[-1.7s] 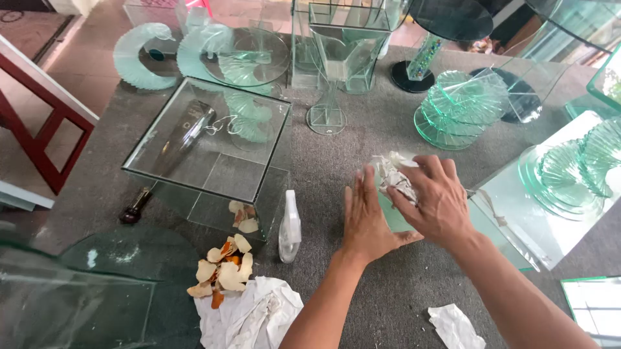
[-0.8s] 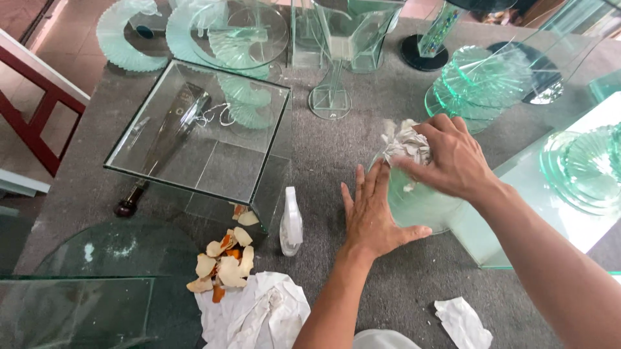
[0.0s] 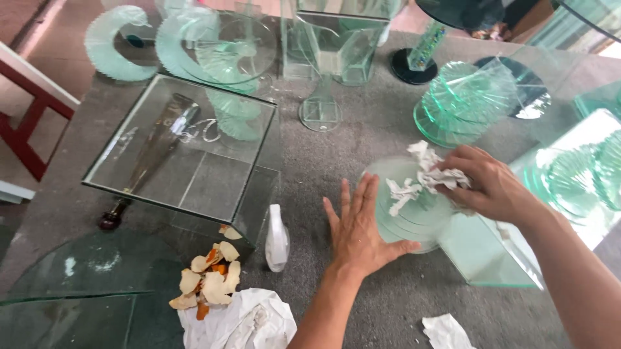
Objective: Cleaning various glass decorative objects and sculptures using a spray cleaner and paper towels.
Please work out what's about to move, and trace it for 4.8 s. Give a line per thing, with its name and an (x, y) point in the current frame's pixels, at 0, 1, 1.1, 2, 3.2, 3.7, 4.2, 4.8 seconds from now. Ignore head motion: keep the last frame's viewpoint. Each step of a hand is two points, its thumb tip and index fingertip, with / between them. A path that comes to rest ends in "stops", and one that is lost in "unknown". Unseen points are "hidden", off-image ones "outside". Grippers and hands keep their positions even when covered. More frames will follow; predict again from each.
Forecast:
crumpled paper towel wad: (430, 176) (400, 177) (412, 205) (446, 201) (457, 193) (444, 236) (433, 247) (441, 229)
stacked round glass disc sculpture: (408, 206) (400, 211) (396, 203) (403, 201) (416, 216) (407, 215) (408, 216) (394, 218)
left hand: (420, 248)/(375, 177) (424, 250)/(375, 179) (418, 252)/(376, 180) (414, 247)/(374, 178) (418, 188)/(364, 175) (407, 185)/(393, 164) (383, 188)/(368, 176) (408, 190)/(389, 168)
right hand: (440, 189)/(435, 175) (410, 214)/(406, 188) (424, 239)/(411, 217) (448, 225)/(442, 202) (447, 203)/(450, 178) (434, 253)/(438, 228) (424, 276)/(429, 237) (434, 245)/(434, 210)

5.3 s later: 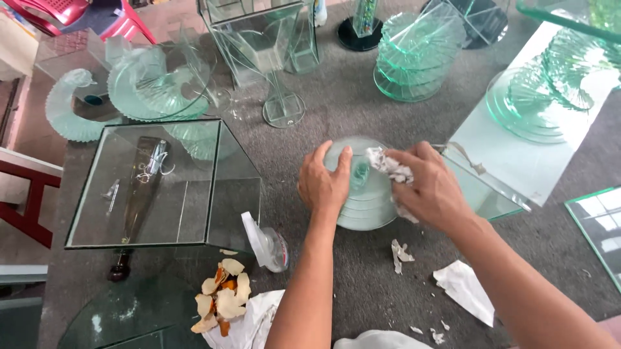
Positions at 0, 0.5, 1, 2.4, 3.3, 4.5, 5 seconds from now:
crumpled paper towel wad: (392, 169) (404, 159) (382, 242) (415, 194) (374, 249) hidden (386, 211)
stacked round glass disc sculpture: (363, 184) (363, 183) (366, 178) (361, 183) (358, 184) hidden (353, 201)
left hand: (349, 150)/(332, 144) (345, 150)/(331, 143) (341, 150)/(326, 147) (343, 163)/(313, 151) (329, 170)/(317, 161) unknown
right hand: (395, 185)/(385, 151) (407, 167)/(398, 140) (384, 250)/(364, 227) (417, 186)/(422, 164) (372, 256)/(373, 235) unknown

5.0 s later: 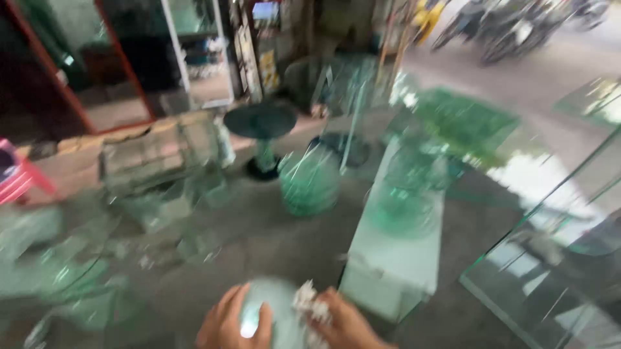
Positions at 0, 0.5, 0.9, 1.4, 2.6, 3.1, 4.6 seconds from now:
crumpled paper towel wad: (310, 308) (317, 299) (308, 280) outside (329, 289) (312, 305) (359, 337)
stacked round glass disc sculpture: (270, 312) (279, 310) (278, 310) (280, 301) (282, 303) (273, 300) (272, 302)
left hand: (269, 294)/(255, 276) (272, 292)/(253, 273) (266, 290)/(241, 280) (271, 284)/(245, 278) (281, 279)/(258, 263) (272, 279)/(252, 262) (294, 305)/(279, 259)
right hand: (308, 313)/(307, 302) (309, 302)/(309, 290) (302, 277)/(303, 262) outside/(319, 330) (329, 303)/(325, 281) (306, 332)/(300, 309) (361, 312)/(352, 305)

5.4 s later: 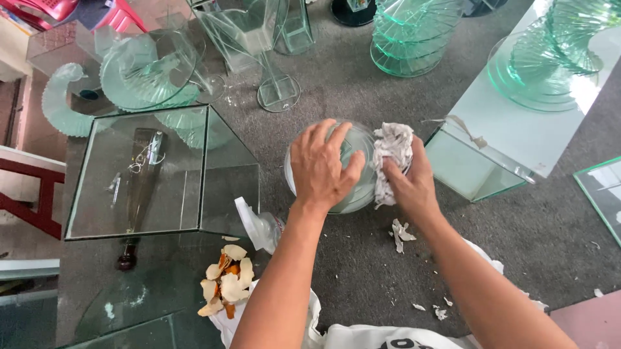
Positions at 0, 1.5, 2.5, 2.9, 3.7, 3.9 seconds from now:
crumpled paper towel wad: (392, 157) (398, 180) (399, 165) (399, 190) (410, 227) (419, 198)
left hand: (363, 159)/(349, 128) (358, 150)/(344, 127) (355, 154)/(355, 129) (353, 154)/(349, 130) (349, 143)/(336, 127) (362, 151)/(347, 122)
right hand: (380, 161)/(394, 134) (379, 178)/(387, 181) (380, 162)/(389, 146) (381, 176)/(395, 170) (390, 219)/(403, 213) (403, 185)/(406, 182)

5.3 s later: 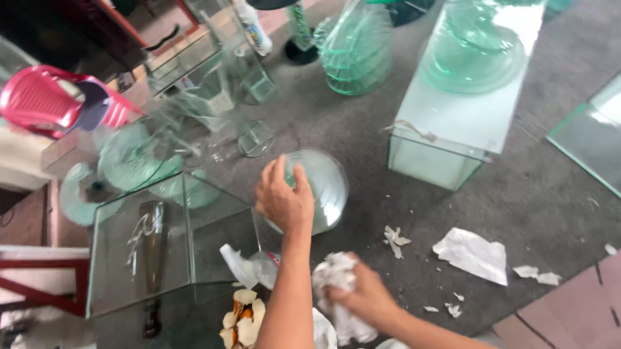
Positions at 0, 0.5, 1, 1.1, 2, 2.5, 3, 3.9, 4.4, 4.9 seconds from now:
crumpled paper towel wad: (338, 286) (360, 189) (350, 243) (366, 257) (331, 292) (500, 263) (476, 229) (474, 229) (474, 230) (374, 190)
clear spray bottle: (252, 269) (252, 269) (252, 269) (252, 269) (252, 269) (252, 269) (255, 257) (317, 280) (309, 275) (246, 294)
left hand: (298, 165)/(286, 155) (324, 186)/(302, 153) (320, 169)/(283, 157) (323, 170)/(285, 156) (308, 160)/(287, 146) (297, 308)/(267, 308) (270, 236)/(250, 228) (335, 255)/(328, 262) (325, 252)/(313, 250) (259, 268)/(239, 263)
right hand: (332, 283)/(338, 264) (345, 181)/(354, 170) (333, 242)/(340, 233) (353, 247)/(358, 247) (317, 287)/(321, 275) (492, 253)/(504, 248) (473, 254)/(491, 222) (467, 247)/(488, 224) (472, 246)/(488, 226) (374, 206)/(377, 183)

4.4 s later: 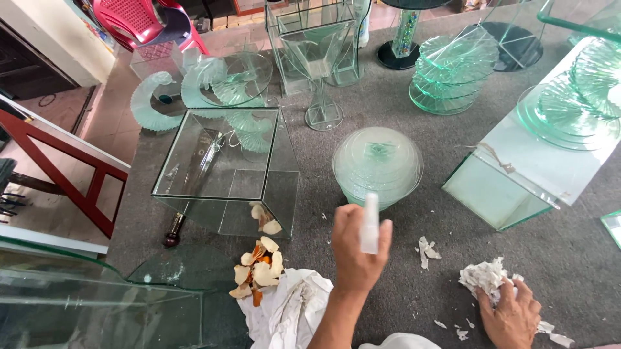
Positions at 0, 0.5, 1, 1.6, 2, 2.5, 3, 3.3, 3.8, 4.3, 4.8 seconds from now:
crumpled paper towel wad: (486, 278) (433, 194) (448, 242) (436, 215) (396, 184) (415, 157) (428, 189) (406, 208) (421, 161) (411, 186) (411, 242)
clear spray bottle: (369, 233) (282, 235) (302, 229) stops
left hand: (386, 221)/(370, 217) (300, 219)/(280, 208) (369, 288)/(359, 274) (397, 164)/(389, 133) (397, 144)/(359, 127) (400, 147)/(375, 126) (387, 143)/(357, 136) (385, 144)/(357, 131) (387, 151)/(371, 131) (389, 147)/(368, 130) (399, 152)/(371, 116)
right hand: (479, 292)/(501, 280) (429, 207)/(437, 190) (468, 247)/(462, 232) (428, 229)/(458, 197) (387, 210)/(386, 183) (409, 184)/(411, 156) (422, 206)/(428, 176) (395, 232)/(393, 200) (425, 155)/(417, 146) (407, 199)/(410, 174) (414, 251)/(417, 228)

